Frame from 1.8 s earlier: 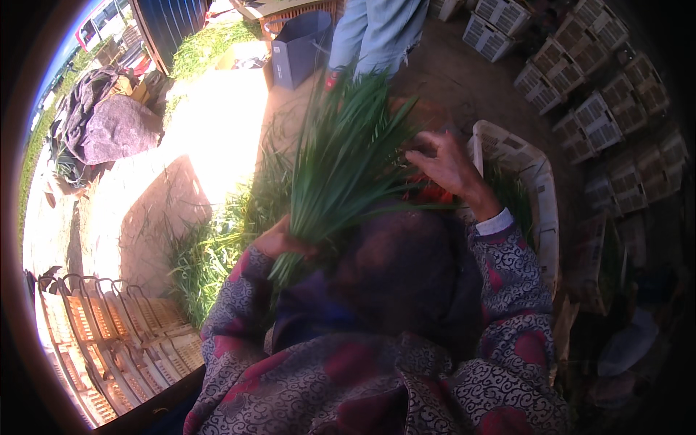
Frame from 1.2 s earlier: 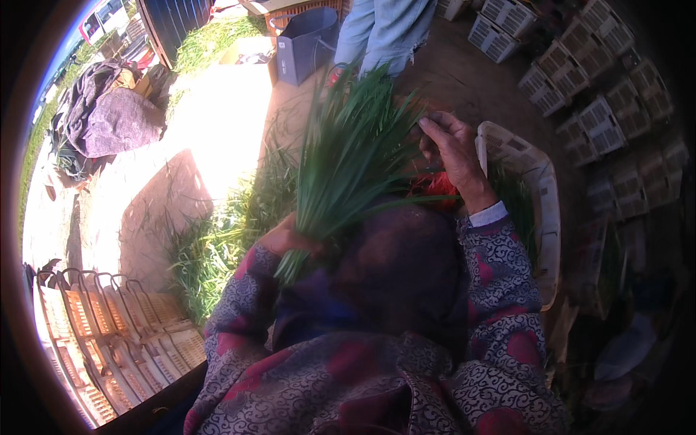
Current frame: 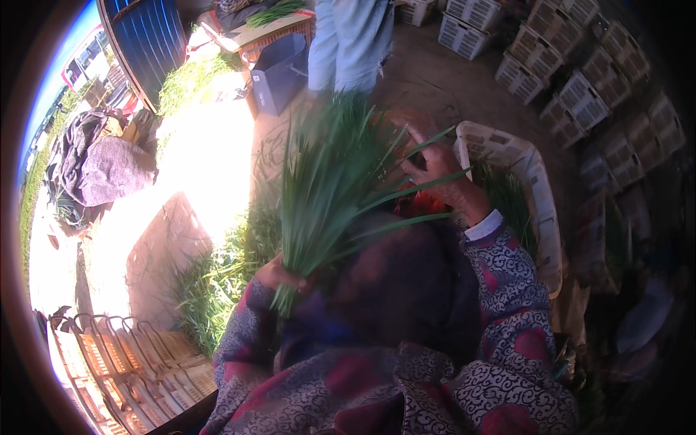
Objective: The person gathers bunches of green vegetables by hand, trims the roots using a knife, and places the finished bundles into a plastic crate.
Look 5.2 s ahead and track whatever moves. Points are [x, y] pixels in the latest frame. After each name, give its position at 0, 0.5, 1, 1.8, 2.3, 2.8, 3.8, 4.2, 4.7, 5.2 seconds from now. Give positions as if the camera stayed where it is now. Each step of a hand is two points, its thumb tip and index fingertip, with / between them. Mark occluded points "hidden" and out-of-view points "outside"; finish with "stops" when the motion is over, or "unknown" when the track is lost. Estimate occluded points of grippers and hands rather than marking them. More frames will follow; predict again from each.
bunch of green chives: [324, 201] [311, 209] [319, 205] [375, 147] [394, 124] [358, 139] stops
left hand: [300, 285]/[319, 263] [298, 285]/[313, 264] [308, 282]/[318, 257] [393, 197]/[382, 178] [336, 171]/[334, 168] [347, 177]/[342, 165] [340, 172]/[336, 163] [349, 172]/[341, 165] [342, 184]/[332, 176] [323, 246]/[326, 247]
right hand: [402, 162]/[399, 125] [427, 121]/[420, 117] [422, 151]/[412, 147] [364, 161]/[367, 151] [388, 107]/[383, 107] [350, 134]/[349, 128] [360, 143]/[367, 144] [368, 175]/[377, 176] [331, 217]/[337, 213] [427, 214]/[426, 201]

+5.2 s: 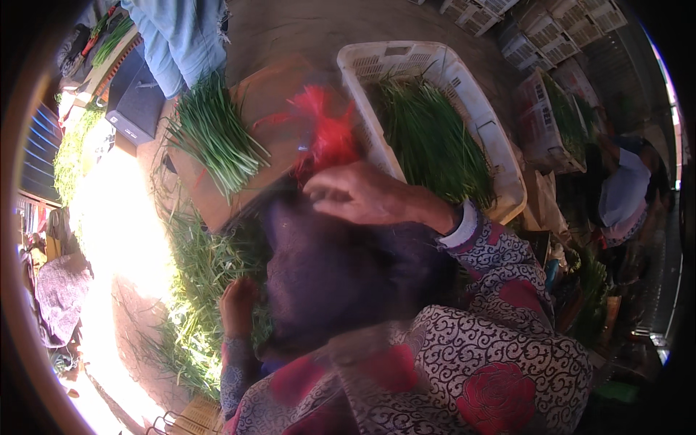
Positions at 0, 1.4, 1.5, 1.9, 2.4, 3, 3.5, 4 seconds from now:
bunch of green chives: hidden [452, 128] [458, 130] [443, 131] [437, 128] [408, 161] [402, 164] [405, 166]
left hand: [241, 277]/[246, 272] [333, 273]/[310, 227] [333, 275]/[312, 229] [329, 266]/[316, 221] [443, 120]/[421, 104] [405, 128]/[392, 128] [393, 130]/[386, 132] [396, 135]/[392, 136]
right hand: [320, 211]/[314, 191] [465, 118]/[460, 117] [471, 121]/[464, 120] [459, 122]/[451, 121] [431, 149]/[441, 128] [425, 91]/[436, 87] [443, 62]/[444, 59] [483, 59]/[478, 57]

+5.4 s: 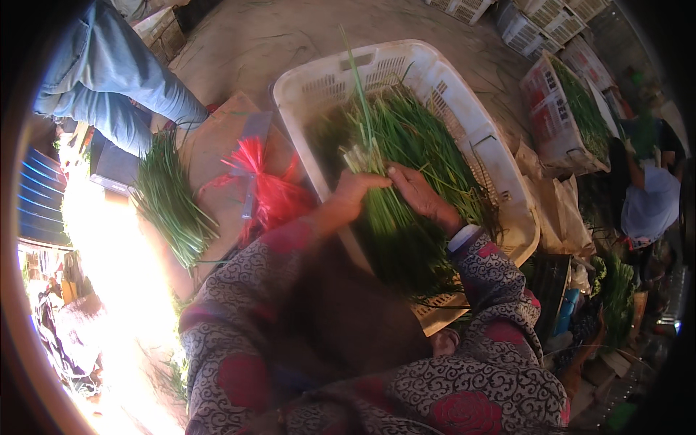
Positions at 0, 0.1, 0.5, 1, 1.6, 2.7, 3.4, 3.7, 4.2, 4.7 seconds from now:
bunch of green chives: [387, 212] [381, 210] [350, 216] [351, 222] [343, 216] [367, 222] [203, 293] [183, 389] [175, 421] [133, 339]
left hand: [384, 183]/[385, 168] [380, 179]/[380, 163] [344, 198]/[347, 179] [344, 200]/[352, 182] [341, 196]/[345, 182] [372, 201]/[370, 169] [88, 259]/[93, 243] [79, 347]/[81, 335] [111, 381]/[116, 360] [184, 374]/[195, 358]
right hand: [393, 167]/[382, 170] [400, 184]/[398, 180] [409, 130]/[409, 130] [380, 122]/[397, 114] [347, 139]/[365, 128] [361, 166]/[357, 151] [395, 227]/[396, 217] [227, 285]/[222, 219] outside/[174, 429] [146, 393]/[129, 349]

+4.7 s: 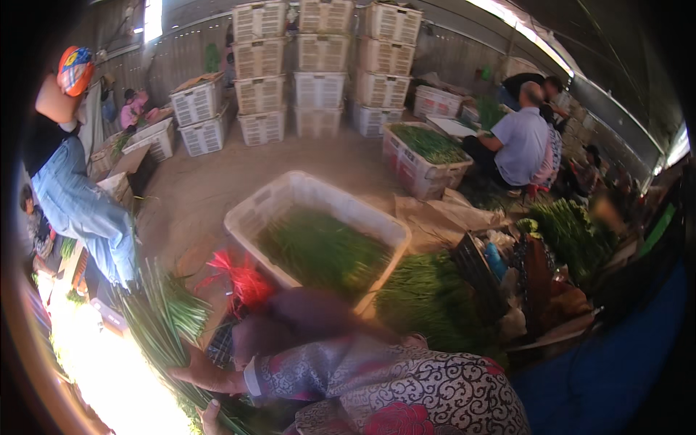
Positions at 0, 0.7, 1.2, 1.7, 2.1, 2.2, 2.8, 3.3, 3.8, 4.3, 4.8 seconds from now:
bunch of green chives: [163, 343] [202, 308] [205, 334] [205, 357] [202, 362] [198, 371] [199, 377] [190, 384] [161, 402] [178, 405] [180, 395]
left hand: [201, 391]/[209, 381] [246, 354]/[248, 346] [245, 381]/[241, 367] [237, 411]/[231, 399] [238, 412]/[232, 399] [231, 417]/[227, 404] [232, 415]/[224, 399] [223, 424]/[212, 409] outside/[185, 427] outside/[198, 425] [218, 428]/[206, 417]
right hand: [169, 371]/[162, 339] [214, 315]/[207, 299] [221, 268]/[214, 261] [202, 244]/[196, 256] [210, 215]/[209, 227] [229, 179]/[226, 190] [192, 342]/[192, 339] [197, 210]/[188, 215] [208, 374]/[201, 365] [159, 303]/[159, 309] [160, 363]/[162, 354]

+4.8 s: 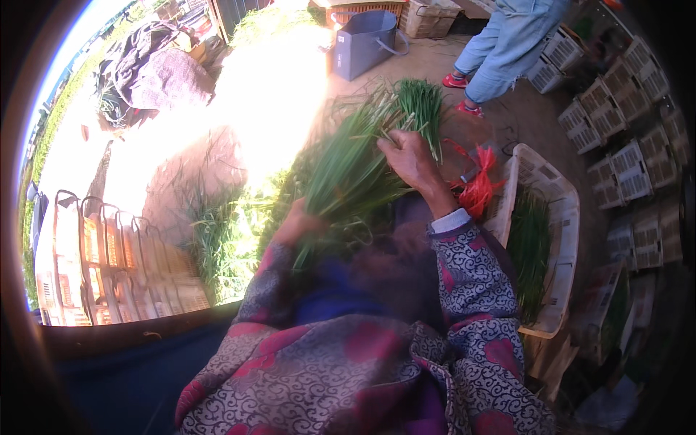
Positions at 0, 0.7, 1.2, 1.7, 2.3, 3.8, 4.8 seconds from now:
bunch of green chives: [343, 172] [343, 172] [351, 176] [357, 179] [370, 189] [418, 201] [436, 279]
left hand: [325, 225]/[330, 207] [329, 225]/[332, 209] [338, 227]/[340, 212] [339, 232]/[342, 214] [344, 237]/[351, 210] [354, 226]/[373, 199] [400, 282]/[423, 273]
right hand: [376, 141]/[384, 140] [383, 159]/[384, 160] [424, 149]/[417, 149] [408, 164]/[406, 167] [436, 151]/[433, 144] [496, 194]/[504, 179] [470, 273]/[477, 277]

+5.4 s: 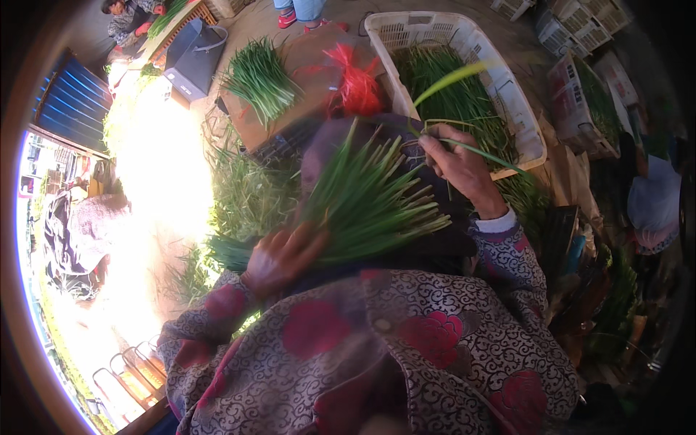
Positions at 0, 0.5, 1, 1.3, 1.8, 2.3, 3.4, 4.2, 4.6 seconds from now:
bunch of green chives: [353, 209] [342, 214] [342, 208] [335, 180] [341, 217] [340, 213] [306, 173] [266, 151] [254, 154]
left hand: [304, 258]/[321, 233] [303, 254]/[314, 225] [304, 256]/[317, 226] [306, 253]/[319, 224] [305, 256]/[318, 227] [308, 257]/[321, 227] [283, 240]/[294, 213] [269, 219]/[275, 196] [263, 220]/[264, 199]
right hand: [432, 132]/[429, 134] [399, 161]/[407, 155] [439, 53]/[436, 74] [249, 195]/[232, 173] [376, 155]/[375, 149] [404, 104]/[406, 98] [470, 66]/[460, 69] [280, 105]/[281, 108] [291, 99]/[288, 97]

